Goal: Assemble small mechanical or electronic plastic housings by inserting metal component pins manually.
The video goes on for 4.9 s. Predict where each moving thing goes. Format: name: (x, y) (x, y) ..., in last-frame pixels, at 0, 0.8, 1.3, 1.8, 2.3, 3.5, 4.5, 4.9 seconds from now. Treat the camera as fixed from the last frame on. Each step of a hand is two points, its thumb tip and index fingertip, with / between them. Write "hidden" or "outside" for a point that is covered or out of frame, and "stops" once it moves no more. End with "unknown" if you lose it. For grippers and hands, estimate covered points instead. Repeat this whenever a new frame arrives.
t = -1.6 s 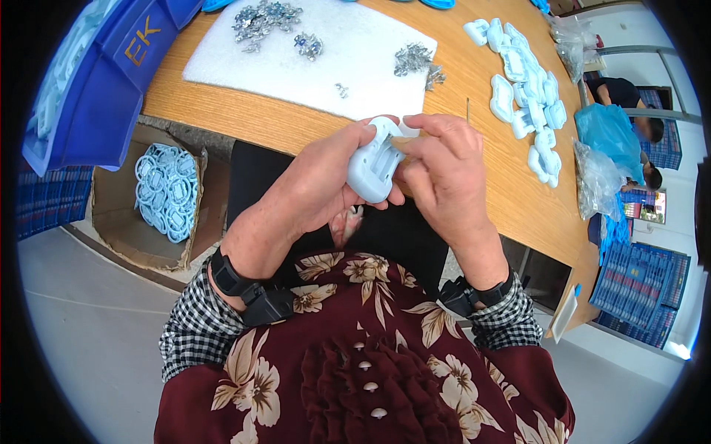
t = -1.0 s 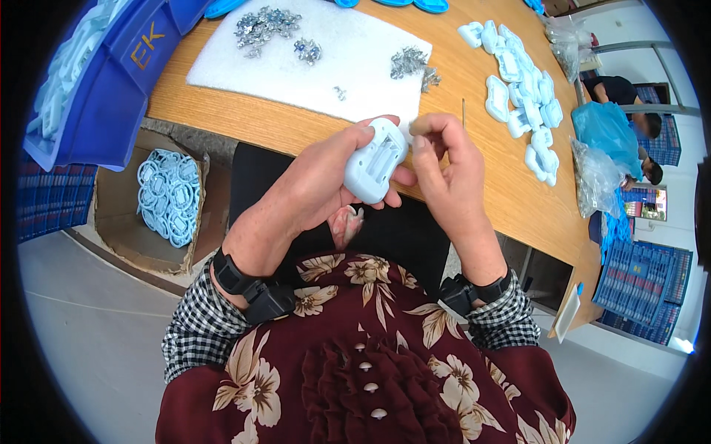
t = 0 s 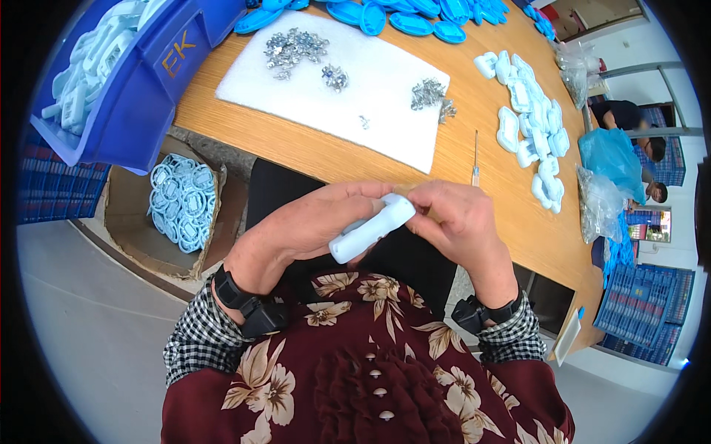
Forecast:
light blue plastic housing: (372, 228) (283, 160) (298, 159) (299, 133) (341, 200) (341, 145) (362, 163) (370, 181)
left hand: (385, 204)/(403, 213) (266, 133)/(292, 115) (268, 125)/(318, 113) (255, 111)/(311, 83) (349, 200)/(367, 183) (336, 120)/(359, 109) (344, 130)/(377, 129) (360, 161)/(378, 135)
right hand: (403, 216)/(404, 196) (379, 131)/(383, 124) (387, 130)/(383, 118) (374, 151)/(371, 145) (365, 216)/(359, 191) (382, 142)/(385, 139) (392, 138)/(389, 121) (389, 149)/(383, 147)

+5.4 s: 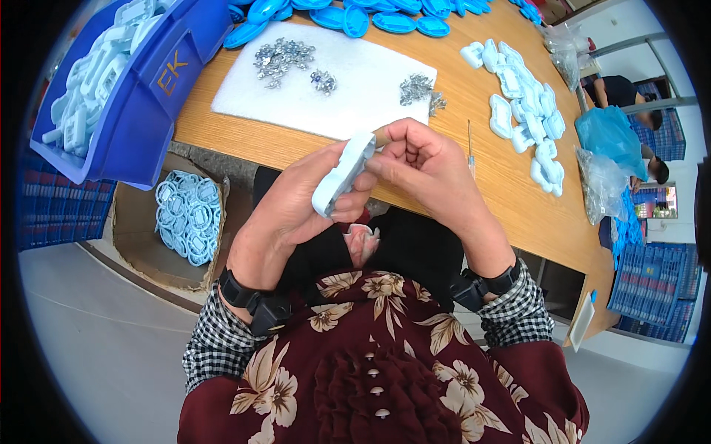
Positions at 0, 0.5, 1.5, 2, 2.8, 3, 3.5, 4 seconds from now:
light blue plastic housing: (343, 173) (363, 176) (347, 150) (372, 139) (388, 140) (382, 137) (339, 138) (309, 130)
small metal spring contact: hidden hidden (440, 98) (429, 128) (422, 150) (417, 145) (404, 121) (399, 120)
left hand: (342, 140)/(377, 154) (354, 151)/(377, 138) (343, 131)/(358, 109) (392, 131)/(396, 113) (417, 132)/(409, 120) (414, 131)/(401, 117) (351, 118)/(352, 107) (276, 106)/(316, 90)
right hand: (373, 162)/(373, 147) (402, 161)/(402, 154) (450, 105)/(452, 99) (434, 133)/(433, 127) (426, 158)/(430, 141) (419, 154)/(424, 137) (418, 127)/(421, 117) (334, 61)/(333, 51)

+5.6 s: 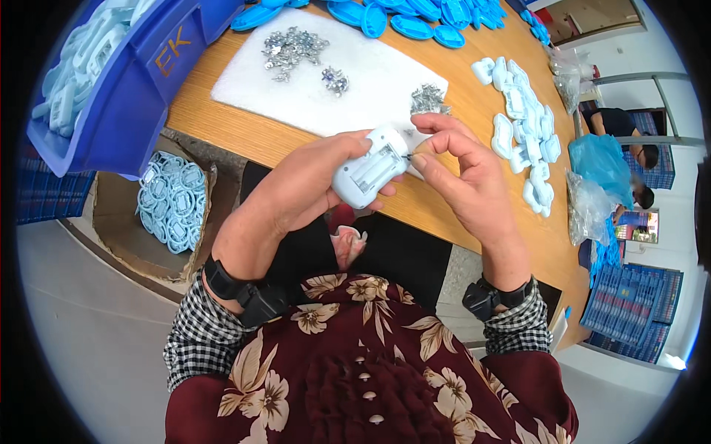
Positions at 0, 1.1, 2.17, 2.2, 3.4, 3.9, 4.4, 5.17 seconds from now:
light blue plastic housing: (371, 166) (381, 180) (379, 215) (378, 207) (276, 150) (272, 145) (288, 153) (351, 158)
left hand: (365, 137)/(390, 144) (377, 155)/(396, 147) (389, 195)/(405, 191) (387, 184)/(402, 177) (248, 123)/(297, 109) (246, 118)/(293, 103) (257, 126)/(314, 106) (351, 181)/(323, 81)
right hand: (419, 164)/(421, 157) (420, 160)/(405, 162) (416, 197)/(420, 182) (418, 194)/(422, 177) (309, 85)/(309, 81) (345, 89)/(340, 80) (359, 124)/(354, 113) (401, 135)/(371, 146)

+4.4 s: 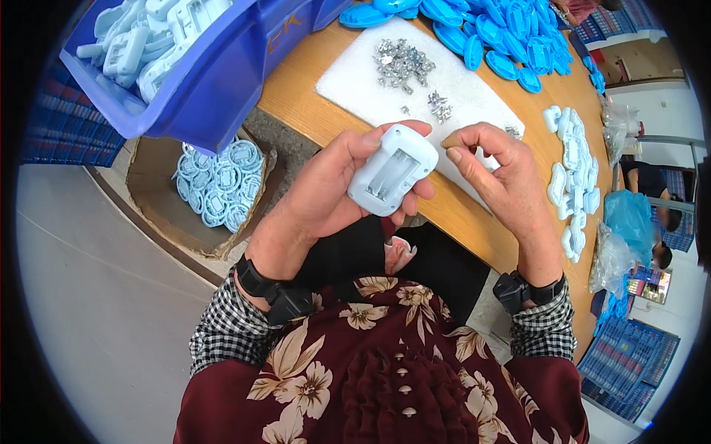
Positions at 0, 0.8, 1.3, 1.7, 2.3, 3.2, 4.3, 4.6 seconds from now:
light blue plastic housing: (393, 170) (452, 190) (444, 186) hidden hidden hidden hidden hidden
light blue plastic housing: (557, 184) (557, 184) (557, 184) (557, 184) (557, 184) hidden (405, 170) (406, 166)
left hand: (371, 136)/(423, 129) (443, 208)/(453, 117) (439, 212)/(451, 122) unknown
right hand: (462, 158)/(457, 146) (498, 179)/(464, 179) (480, 178)/(460, 170) (500, 198)/(485, 183) (554, 234)/(544, 229) (540, 248)/(535, 245) (478, 125)/(473, 124) (476, 130)/(472, 125)

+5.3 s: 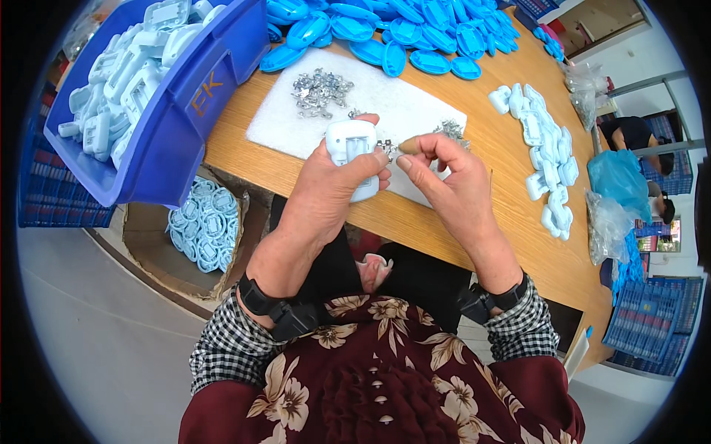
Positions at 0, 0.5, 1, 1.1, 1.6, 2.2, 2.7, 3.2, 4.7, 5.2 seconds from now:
light blue plastic housing: (353, 159) (363, 158) (396, 182) (401, 186) (406, 218) (415, 218) (420, 218) (418, 220) (401, 228) (403, 213)
small metal contact plate: (389, 147) (416, 180) (420, 179) (420, 182) (444, 197) (435, 197) hidden hidden hidden hidden
left hand: (385, 153)/(375, 128) (332, 125)/(376, 111) (374, 179)/(394, 137) (384, 186)/(400, 152) (390, 199)/(424, 190) (407, 208)/(427, 179) (415, 207)/(430, 185) (412, 201)/(430, 185) (399, 197)/(432, 212) (389, 190)/(392, 157)
right hand: (405, 163)/(409, 153) (422, 179)/(409, 176) (427, 179)/(412, 172) (427, 185)/(417, 183) (453, 202)/(448, 201) (441, 205)/(447, 199) (443, 202)/(450, 193) (441, 208)/(445, 199) (431, 212)/(424, 204) (413, 235)/(413, 221)

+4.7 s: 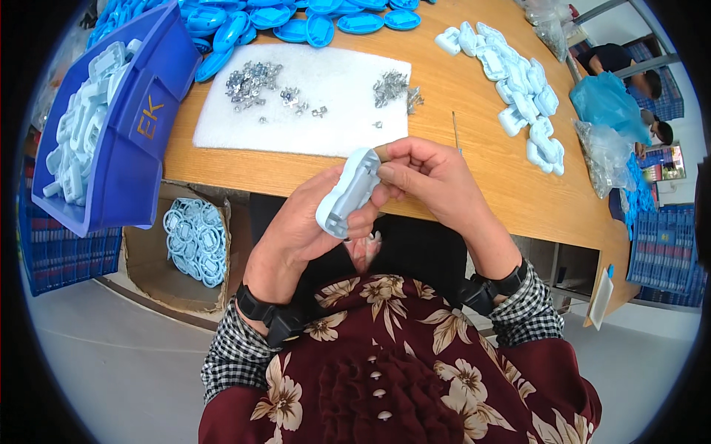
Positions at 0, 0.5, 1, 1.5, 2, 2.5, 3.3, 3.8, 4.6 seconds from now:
light blue plastic housing: (349, 192) (347, 175) (317, 166) (324, 169) (322, 164) (342, 161) (361, 169) (365, 171) (369, 185)
small metal spring contact: (378, 124) (378, 124) (377, 125) (362, 155) (366, 153) (369, 169) hidden hidden hidden
left hand: (340, 160)/(384, 169) (328, 156)/(331, 123) (302, 147)/(322, 129) (349, 155)/(341, 127) (338, 145)/(336, 115) (318, 135)/(337, 119) (342, 151)/(374, 141) (351, 154)/(376, 143) (356, 166)/(362, 137)
right hand: (381, 168)/(376, 163) (363, 197)/(364, 183) (387, 133)/(389, 122) (372, 159)/(375, 146) (374, 154)/(371, 154) (376, 167)/(370, 167) (388, 153)/(394, 143) (388, 153)/(394, 143) (392, 151)/(382, 154)

